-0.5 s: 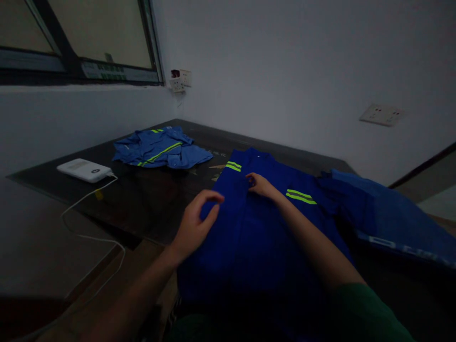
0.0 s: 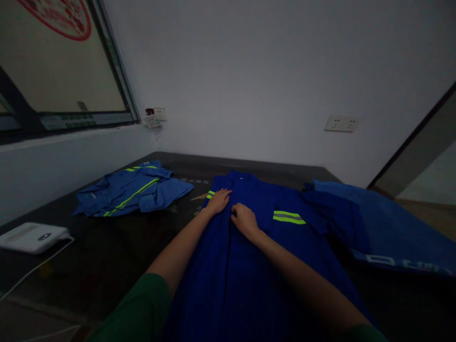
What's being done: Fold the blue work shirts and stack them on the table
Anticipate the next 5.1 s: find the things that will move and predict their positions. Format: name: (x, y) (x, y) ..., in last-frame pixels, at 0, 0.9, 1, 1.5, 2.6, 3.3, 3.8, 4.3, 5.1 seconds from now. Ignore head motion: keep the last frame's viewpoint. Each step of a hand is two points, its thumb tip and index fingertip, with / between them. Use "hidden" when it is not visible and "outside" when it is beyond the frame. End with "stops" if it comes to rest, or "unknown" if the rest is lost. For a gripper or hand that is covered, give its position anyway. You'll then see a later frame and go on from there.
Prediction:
left hand: (228, 197)/(231, 192) (224, 216)/(229, 213) (225, 217)/(229, 213) (231, 218)/(232, 212) (228, 188)/(224, 182) (228, 184)/(227, 178) (232, 209)/(233, 211) (235, 211)/(231, 216) (223, 201)/(230, 197)
right hand: (233, 215)/(231, 215) (231, 215)/(230, 215) (231, 215)/(229, 215) (239, 236)/(235, 229) (231, 202)/(233, 203) (253, 204)/(257, 196) (250, 227)/(248, 221) (249, 230)/(248, 231) (229, 214)/(233, 212)

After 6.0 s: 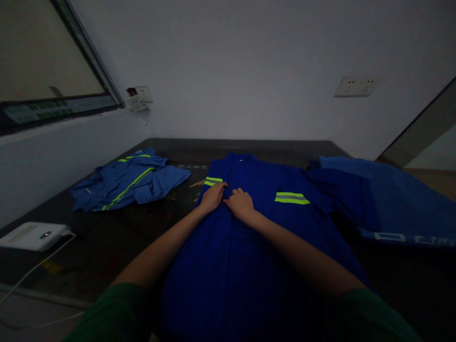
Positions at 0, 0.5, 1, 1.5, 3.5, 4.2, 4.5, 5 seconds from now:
dark blue work shirt: (249, 231) (249, 232) (249, 235) (249, 235) (244, 247) (235, 254) (237, 267) (239, 262)
left hand: (223, 190)/(229, 186) (226, 191)/(232, 187) (235, 196)/(238, 189) (245, 203)/(247, 192) (217, 187)/(214, 181) (204, 191)/(197, 180) outside outside
right hand: (224, 201)/(229, 200) (229, 204)/(234, 197) (252, 228)/(250, 211) (330, 301)/(323, 269) outside outside outside outside

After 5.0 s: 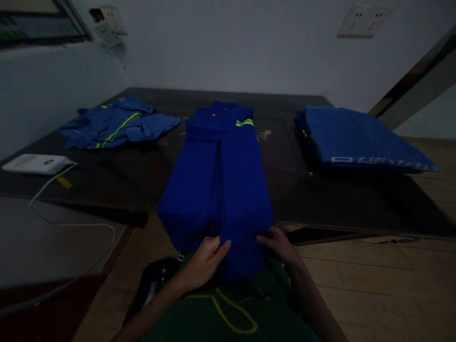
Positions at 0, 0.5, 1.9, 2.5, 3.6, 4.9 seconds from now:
left hand: (233, 241)/(236, 255) (216, 237)/(215, 233) (214, 257)/(219, 253) (203, 251)/(210, 253) (216, 238)/(220, 236) unknown
right hand: (255, 236)/(250, 231) (253, 232)/(247, 232) (221, 137)/(221, 142) (216, 138)/(218, 143) (252, 230)/(249, 235) (265, 225)/(264, 240)

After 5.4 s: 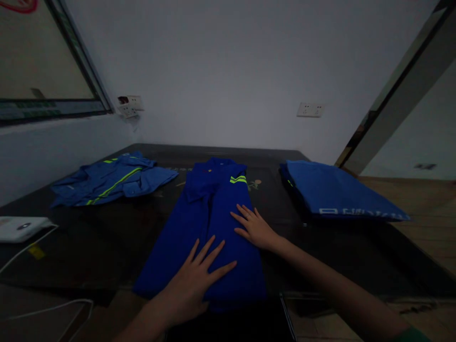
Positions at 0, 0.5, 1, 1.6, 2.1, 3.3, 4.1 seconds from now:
dark blue work shirt: (212, 220) (212, 220) (212, 211) (214, 212) (214, 212) (214, 221) (214, 221)
left hand: (205, 304)/(236, 264) (255, 223)/(258, 210) (259, 221)/(260, 205) (261, 222)/(264, 207) (252, 212)/(255, 199) (196, 179)/(193, 181) unknown
right hand: (235, 231)/(231, 213) (253, 178)/(248, 176) (244, 169)/(244, 168) (243, 166)/(242, 167) (248, 164)/(248, 162) (239, 176)/(242, 175) (239, 176)/(239, 172)

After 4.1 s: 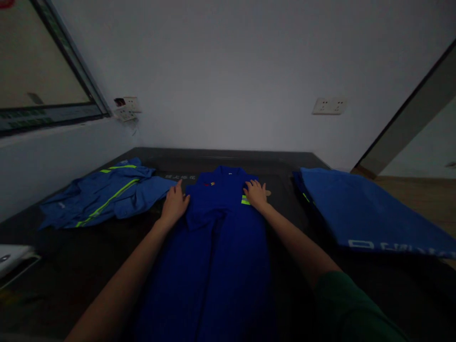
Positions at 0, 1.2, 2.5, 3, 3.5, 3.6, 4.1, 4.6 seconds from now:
dark blue work shirt: (217, 240) (215, 245) (215, 243) (215, 244) (219, 247) (218, 246) (211, 263) (212, 258)
right hand: (245, 189)/(245, 184) (227, 217)/(222, 220) (222, 221)/(224, 216) (222, 215)/(225, 220) (222, 220)/(224, 219) (222, 220)/(224, 218) (221, 212)/(226, 213) (220, 213)/(223, 211)

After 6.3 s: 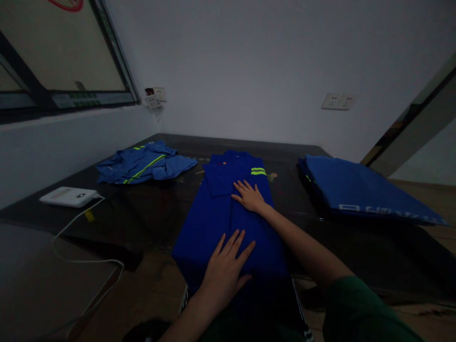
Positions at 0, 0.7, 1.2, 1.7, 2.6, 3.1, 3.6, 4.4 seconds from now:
dark blue work shirt: (232, 209) (232, 209) (233, 209) (231, 209) (235, 219) (248, 230) (277, 229) (241, 220)
left hand: (247, 276)/(255, 244) (188, 278)/(185, 269) unknown
right hand: (231, 196)/(232, 184) (286, 319)/(289, 337) (256, 297)/(260, 273) (257, 304)/(258, 292) (310, 323)/(294, 309) (358, 287)/(332, 256) outside (265, 180)/(267, 180)

